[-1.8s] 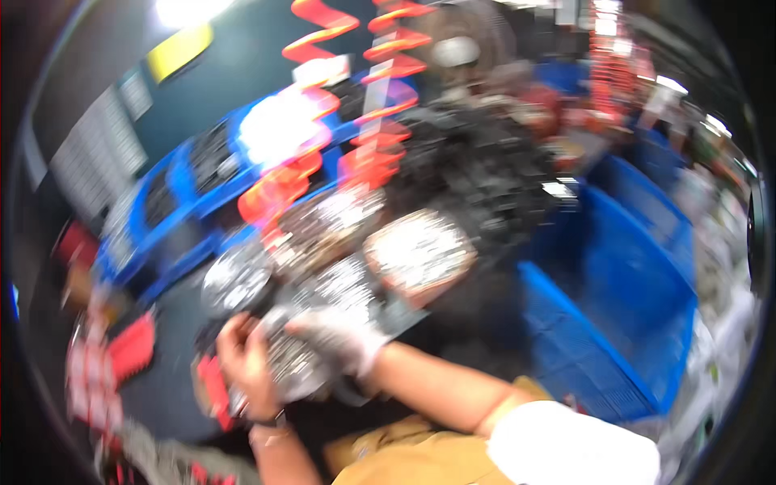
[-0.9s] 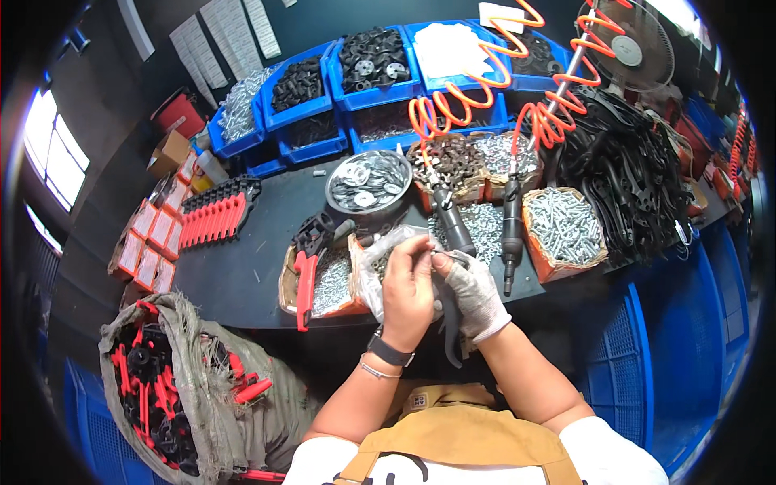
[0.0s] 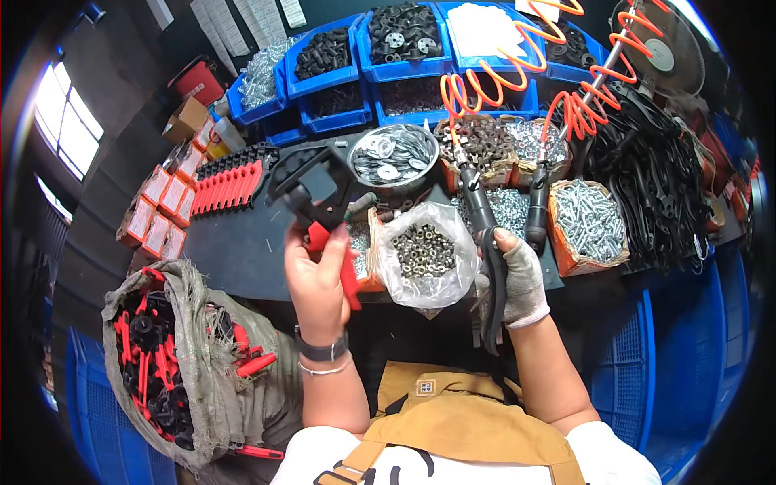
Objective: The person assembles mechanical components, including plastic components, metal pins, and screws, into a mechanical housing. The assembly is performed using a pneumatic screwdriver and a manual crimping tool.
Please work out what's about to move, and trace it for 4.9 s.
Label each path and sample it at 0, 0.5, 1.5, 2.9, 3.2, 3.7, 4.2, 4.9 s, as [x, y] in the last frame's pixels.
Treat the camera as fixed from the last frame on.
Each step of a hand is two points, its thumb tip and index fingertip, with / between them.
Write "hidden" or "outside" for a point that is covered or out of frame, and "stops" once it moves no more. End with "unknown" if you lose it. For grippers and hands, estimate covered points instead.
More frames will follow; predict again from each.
black curved lever handle: [496, 289] [557, 332] [558, 343] [561, 353] [554, 349] [512, 378] [513, 388] [527, 387]
red-handled black housing: [321, 230] [511, 296] [540, 311] [545, 319] [535, 315] [507, 322] [506, 335] [534, 342]
metal hex key: hidden hidden hidden hidden hidden [568, 329] [573, 310] [514, 298]
silver bolt: hidden hidden hidden hidden [602, 222] [547, 308] [530, 327] hidden
left hand: [339, 227]/[324, 210] [525, 307]/[524, 286] [552, 320]/[539, 300] [540, 312]/[547, 308] [524, 303]/[533, 309] [485, 313]/[526, 307] [494, 330]/[529, 323] [516, 326]/[545, 317]
right hand: [502, 233]/[487, 244] [553, 298]/[541, 298] [608, 235]/[607, 222] [608, 228]/[617, 225] [603, 226]/[608, 217] [556, 328]/[557, 301] [560, 332]/[570, 308] [554, 340]/[554, 318]

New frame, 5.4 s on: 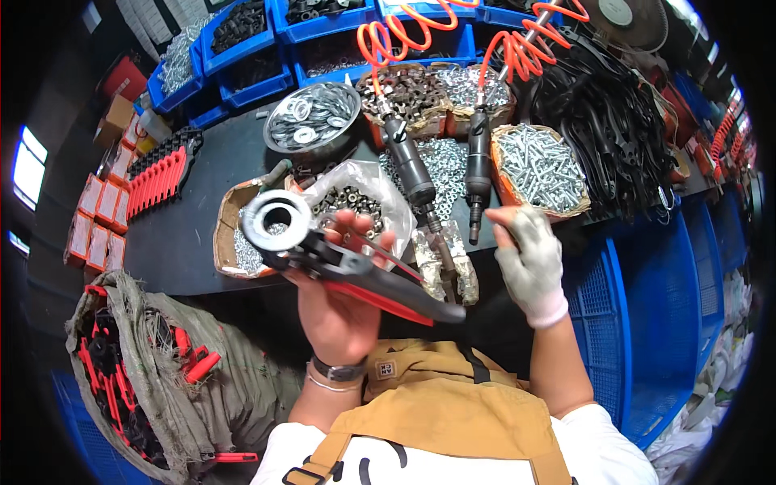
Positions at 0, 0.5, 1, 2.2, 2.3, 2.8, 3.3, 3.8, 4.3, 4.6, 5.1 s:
black curved lever handle: [388, 286] [383, 284] [395, 292] [451, 328] [456, 333] [472, 347] [462, 322] stops
red-handled black housing: [313, 257] [320, 256] [336, 260] [443, 276] [445, 281] [455, 295] [416, 277] stops
pneumatic screwdriver with short bit: [478, 167] [478, 167] [482, 156] [615, 278] [617, 299] [612, 365] [562, 197] [490, 123] [461, 146] [457, 158] [457, 158]
metal hex key: [390, 258] [378, 257] [374, 249] hidden hidden hidden hidden hidden hidden hidden hidden
silver bolt: hidden hidden hidden [458, 282] [462, 274] [438, 266] [417, 259] stops
left hand: [283, 276]/[338, 232] [294, 273]/[338, 236] [304, 272]/[354, 231] [461, 289]/[444, 262] [468, 291]/[452, 266] [480, 308]/[470, 281] [427, 275]/[429, 257] [423, 276]/[426, 263] [420, 273]/[434, 256] stops
right hand: [495, 238]/[490, 219] [472, 230]/[462, 213] [475, 175]/[474, 135] [629, 305]/[656, 186] [594, 333]/[656, 218] [563, 355]/[617, 279] [525, 190]/[560, 152] [471, 149]/[481, 136] [469, 190]/[462, 170] [464, 219]/[463, 212] [465, 220]/[469, 217]

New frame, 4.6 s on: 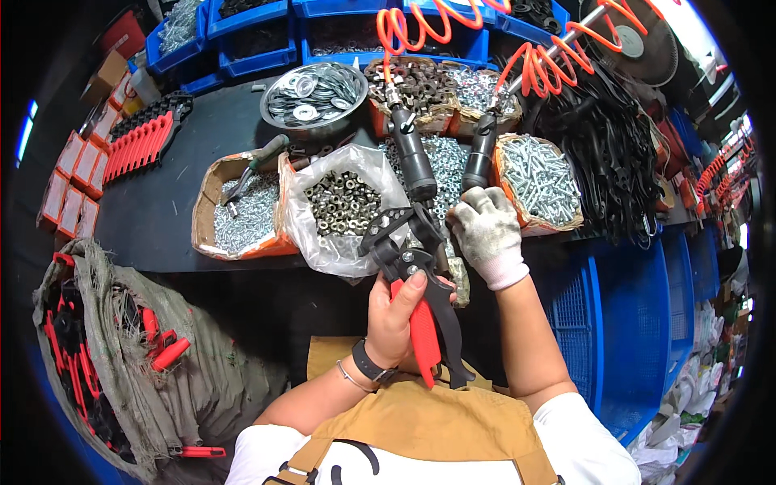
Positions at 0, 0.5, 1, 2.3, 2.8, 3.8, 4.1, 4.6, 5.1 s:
black curved lever handle: [447, 321] [449, 320] [449, 320] [447, 318] [427, 337] [440, 341] [428, 325] [412, 331] [380, 349]
red-handled black housing: [409, 272] [410, 269] [411, 271] [400, 269] [408, 291] [415, 294] [375, 296] [372, 265] [403, 289]
pneumatic driver with long socket: [413, 158] [413, 158] [413, 158] [410, 146] [609, 276] [612, 329] [433, 126] [417, 157] [417, 157]
metal hex key: hidden hidden hidden hidden hidden hidden hidden [436, 325] [427, 309]
silver bolt: [407, 257] [412, 257] [413, 258] [403, 251] [424, 274] [431, 277] [384, 289] hidden hidden
left hand: [417, 272]/[426, 258] [419, 273]/[429, 254] [421, 274]/[429, 260] [411, 274]/[416, 250] [428, 298]/[413, 277] [437, 305]/[426, 286] [399, 309]/[366, 255] [349, 281]/[387, 249] [369, 289]/[431, 298]
right hand: [457, 221]/[458, 213] [458, 222]/[463, 219] [468, 214]/[477, 205] [395, 163]/[429, 126] [640, 294]/[632, 168] [610, 336]/[660, 216] [415, 140]/[430, 123] [400, 230]/[390, 248] [435, 302]/[435, 291]

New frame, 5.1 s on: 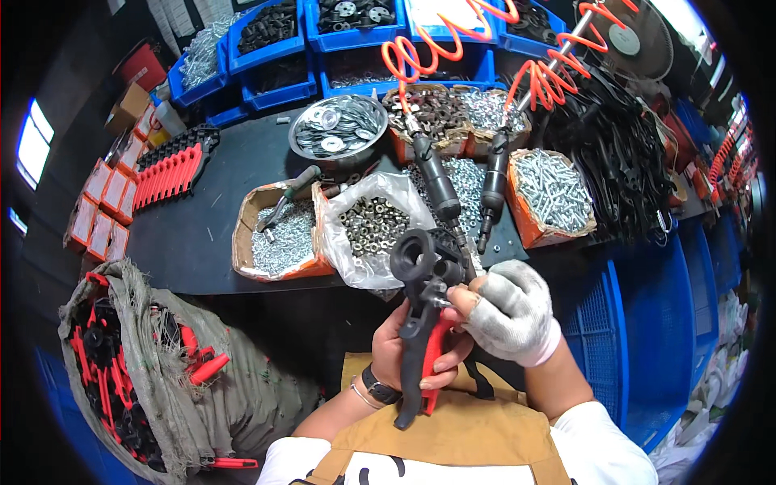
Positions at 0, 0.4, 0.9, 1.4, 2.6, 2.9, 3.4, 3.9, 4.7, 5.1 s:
black curved lever handle: [413, 352] [427, 330] [426, 272] [434, 283] [493, 340] [494, 358] [500, 358] [463, 288] [427, 331] [439, 330]
red-handled black housing: [432, 297] [361, 275] [412, 232] [418, 233] [481, 284] [482, 297] [488, 300] [393, 272] [377, 290] [390, 286]
pneumatic screwdriver with short bit: [496, 179] [496, 179] [496, 179] [499, 157] [683, 317] [659, 333] [654, 341] [557, 212] [471, 169] [474, 166]
metal hex key: [454, 313] [446, 300] [453, 299] [457, 298] hidden hidden hidden [455, 309] hidden hidden
left hand: [401, 299]/[457, 303] [348, 298]/[401, 246] [408, 264]/[443, 265] [416, 259]/[442, 257] [495, 303]/[480, 286] [502, 318]/[488, 290] [510, 323]/[498, 302] [420, 291]/[415, 260] [409, 306]/[404, 261] [422, 305]/[416, 266]
right hand: [461, 307]/[459, 295] [504, 215]/[509, 200] [460, 196]/[461, 155] [463, 190]/[463, 148] [653, 350]/[700, 276] [598, 351]/[667, 286] [585, 380]/[649, 306] [506, 216]/[523, 189] [481, 225]/[483, 213] [480, 234]/[483, 230]

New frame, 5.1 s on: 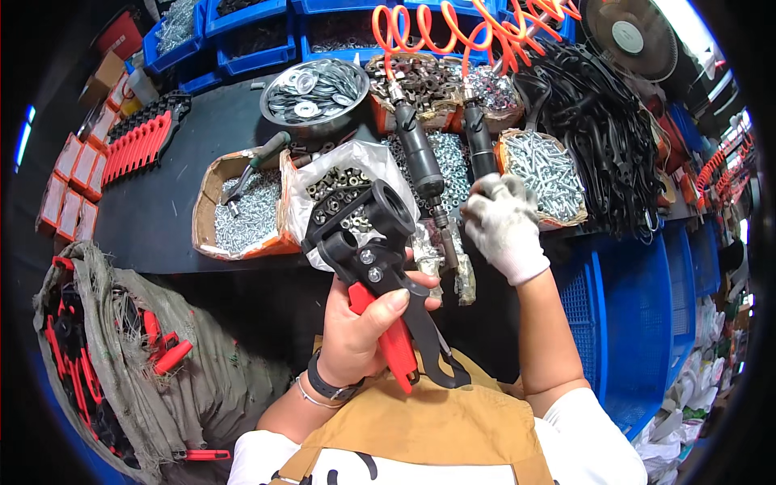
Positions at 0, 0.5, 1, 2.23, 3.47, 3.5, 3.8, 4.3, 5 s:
black curved lever handle: [421, 324] [418, 323] [422, 319] [406, 312] [437, 360] [437, 360] [431, 337] [318, 345] [174, 124]
red-handled black housing: [366, 269] [367, 268] [373, 266] [336, 257] [417, 294] [417, 293] [372, 291] [284, 252] [173, 106]
pneumatic driver with long socket: [418, 154] [418, 154] [418, 154] [418, 154] [618, 427] [628, 418] [471, 113] [398, 149] [422, 161]
metal hex key: hidden hidden hidden [428, 319] hidden hidden [416, 346] [372, 315] hidden
silver bolt: [367, 256] [370, 256] [374, 256] [330, 237] [435, 270] [438, 271] [379, 261] hidden hidden
left hand: [403, 294]/[398, 248] [399, 292]/[392, 249] [404, 290]/[401, 252] [371, 269]/[383, 232] [444, 310]/[429, 277] [439, 305]/[423, 272] [404, 306]/[400, 273] [302, 287]/[343, 280] [196, 113]/[181, 106]
right hand: [469, 217]/[472, 212] [472, 199]/[469, 193] [462, 192]/[456, 186] [444, 158]/[454, 141] [570, 484]/[709, 356] [581, 482]/[721, 341] [444, 131]/[453, 103] [393, 176]/[395, 154] [425, 291]/[432, 279]

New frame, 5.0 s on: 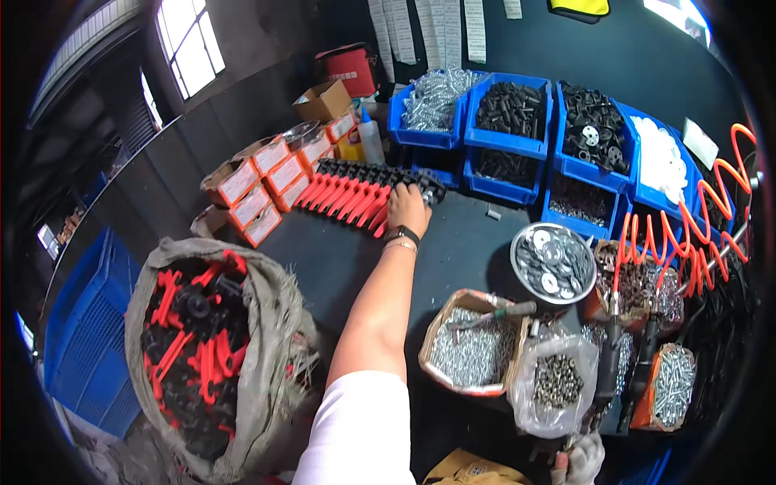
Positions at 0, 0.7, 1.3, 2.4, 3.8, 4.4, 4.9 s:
red-handled black housing: hidden hidden hidden [194, 340] [469, 326] [469, 326] hidden
black curved lever handle: hidden hidden hidden hidden [640, 386] [512, 406] hidden
left hand: [425, 208]/[413, 193] [405, 208]/[397, 198] [385, 239]/[370, 233] [176, 361]/[180, 345] [603, 447]/[602, 360] [517, 367]/[514, 332] [507, 366]/[518, 334]
right hand: [559, 452]/[569, 446] [555, 452]/[565, 447] [553, 452]/[560, 445] [547, 456]/[562, 454] [634, 390]/[658, 368] [529, 391]/[533, 380] [494, 365]/[489, 360]

